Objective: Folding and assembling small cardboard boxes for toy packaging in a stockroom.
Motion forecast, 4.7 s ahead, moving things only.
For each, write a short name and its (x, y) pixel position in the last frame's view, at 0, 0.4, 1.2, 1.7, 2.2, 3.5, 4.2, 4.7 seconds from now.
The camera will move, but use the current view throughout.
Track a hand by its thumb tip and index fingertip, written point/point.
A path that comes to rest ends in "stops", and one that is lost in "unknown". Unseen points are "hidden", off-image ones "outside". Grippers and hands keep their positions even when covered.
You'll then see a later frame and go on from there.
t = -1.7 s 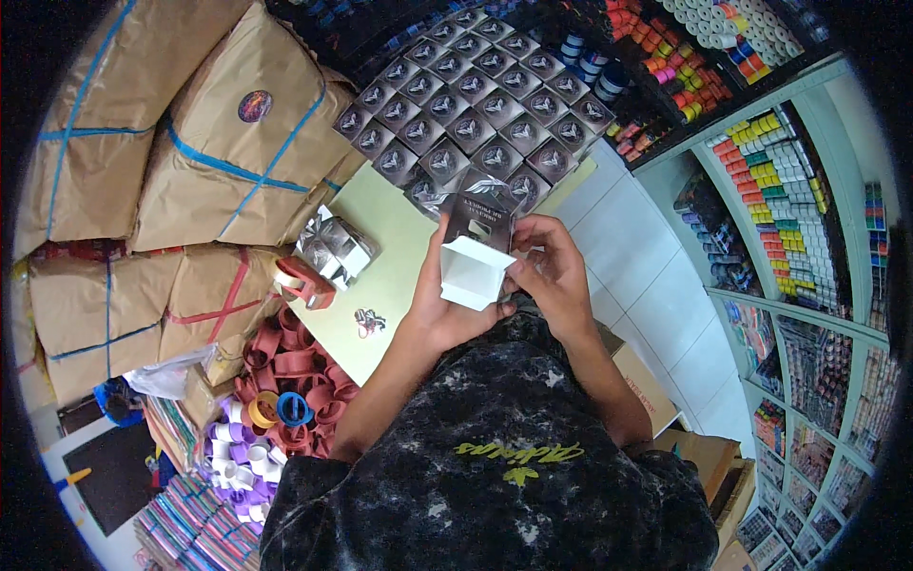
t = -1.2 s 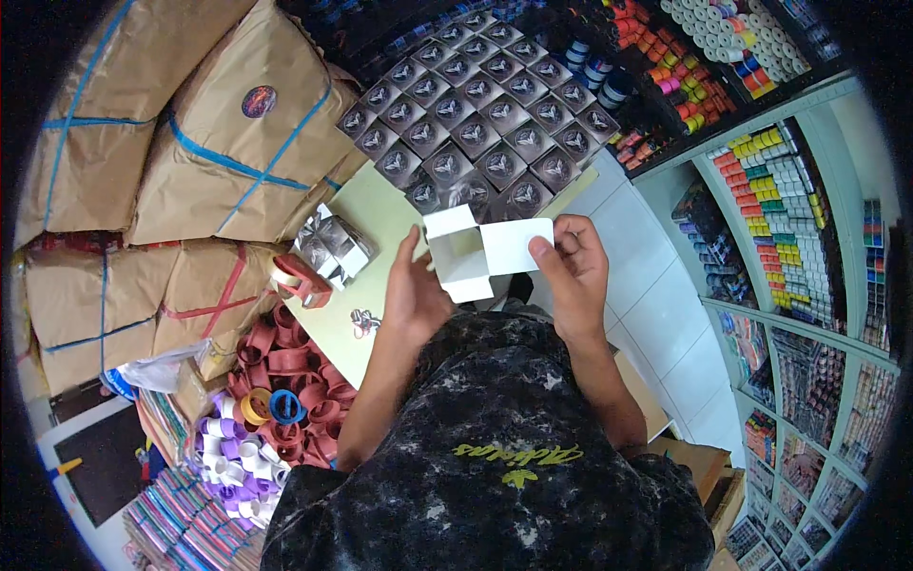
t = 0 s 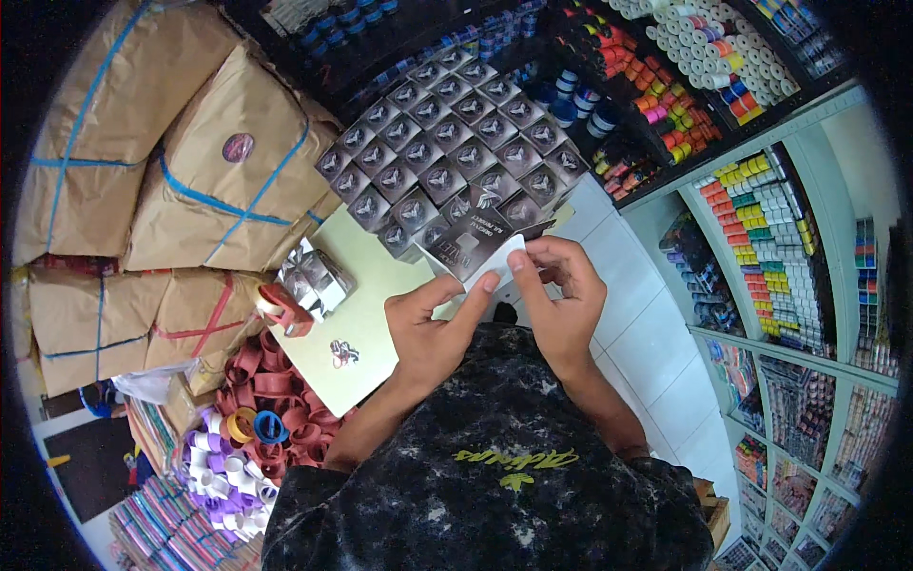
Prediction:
small dark printed cardboard box: (475, 250) (486, 234) (448, 252) (451, 278) (462, 282) (463, 321) (496, 334) (498, 340)
left hand: (486, 286)/(480, 286) (504, 275)/(496, 272) (458, 283)/(453, 281) (448, 323)/(447, 276) (443, 332)/(452, 315) (470, 348)/(439, 261) (491, 356)/(493, 302) (494, 368)/(506, 304)
right hand: (515, 257)/(528, 246) (528, 244)/(543, 236) (494, 293)/(491, 262) (462, 340)/(445, 317) (499, 297)/(534, 253) (498, 342)/(511, 337) (535, 344)/(558, 328) (532, 351)/(535, 335)

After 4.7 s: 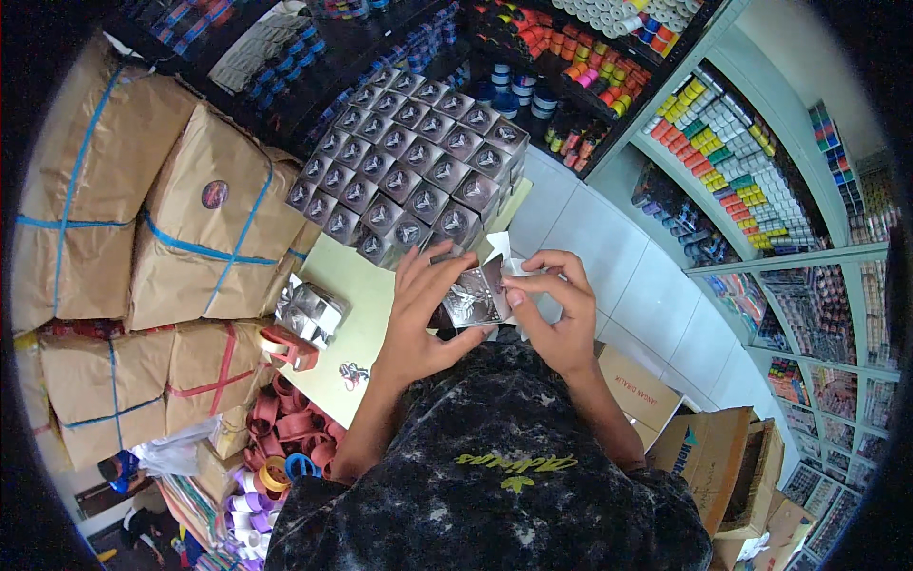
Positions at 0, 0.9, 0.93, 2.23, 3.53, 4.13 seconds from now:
small dark printed cardboard box: (478, 295) (513, 299) (510, 295) (482, 262) (483, 262) (475, 265)
left hand: (483, 326)/(473, 258) (490, 329)/(510, 271) (488, 324)/(506, 262) (411, 244)/(416, 227) (468, 266)/(472, 237) (455, 276)/(475, 247)
right hand: (513, 298)/(510, 281) (536, 281)/(538, 266) (537, 279)/(541, 267) (512, 255)/(517, 237) (510, 258)/(527, 237) (511, 268)/(516, 248)

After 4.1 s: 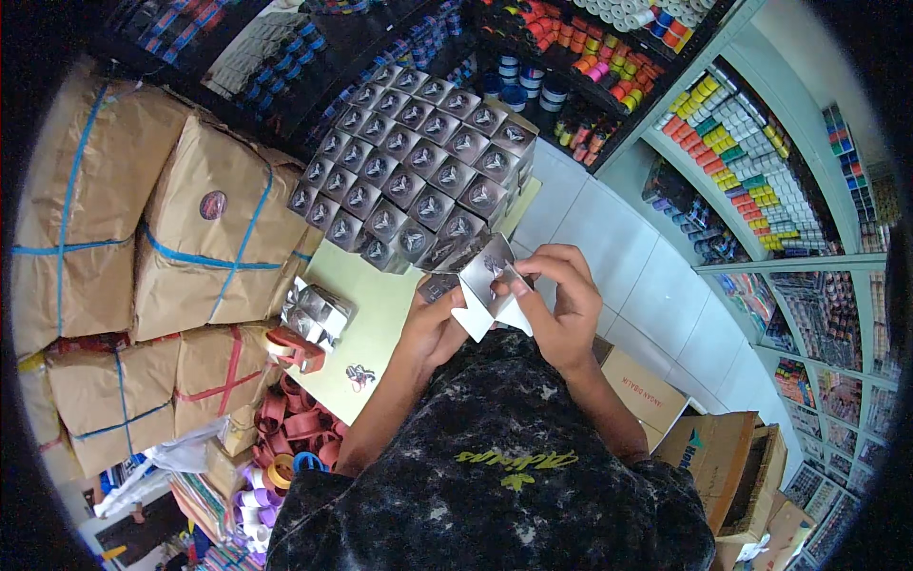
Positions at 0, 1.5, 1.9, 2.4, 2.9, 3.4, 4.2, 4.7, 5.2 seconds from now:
small dark printed cardboard box: (481, 280) (475, 282) (474, 284) (471, 287) (470, 290) (473, 295) (480, 302) (474, 284) (469, 281)
left hand: (460, 291)/(481, 257) (449, 293)/(475, 263) (468, 304)/(479, 266) (472, 308)/(484, 272) (472, 316)/(484, 275) (471, 322)/(484, 274) (479, 333)/(497, 285) (461, 299)/(475, 273) (476, 306)/(468, 263)
right hand: (518, 284)/(522, 264) (519, 298)/(506, 275) (514, 292)/(516, 261) (511, 293)/(512, 279) (513, 293)/(518, 271) (516, 300)/(517, 283) (522, 300)/(528, 290) (487, 352)/(498, 291) (517, 302)/(520, 284)

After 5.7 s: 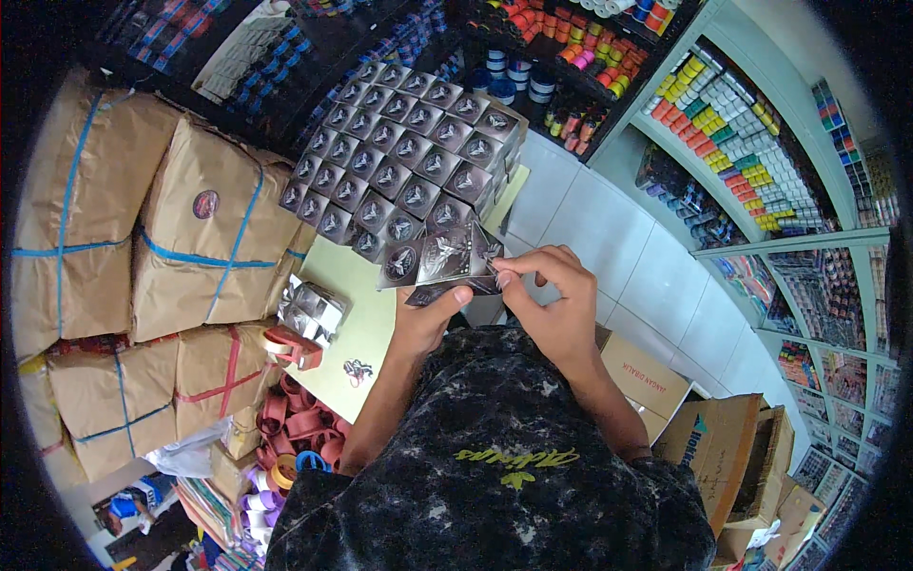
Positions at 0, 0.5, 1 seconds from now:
right hand: (508, 276)/(504, 263) (504, 279)/(518, 257) (493, 284)/(516, 246)

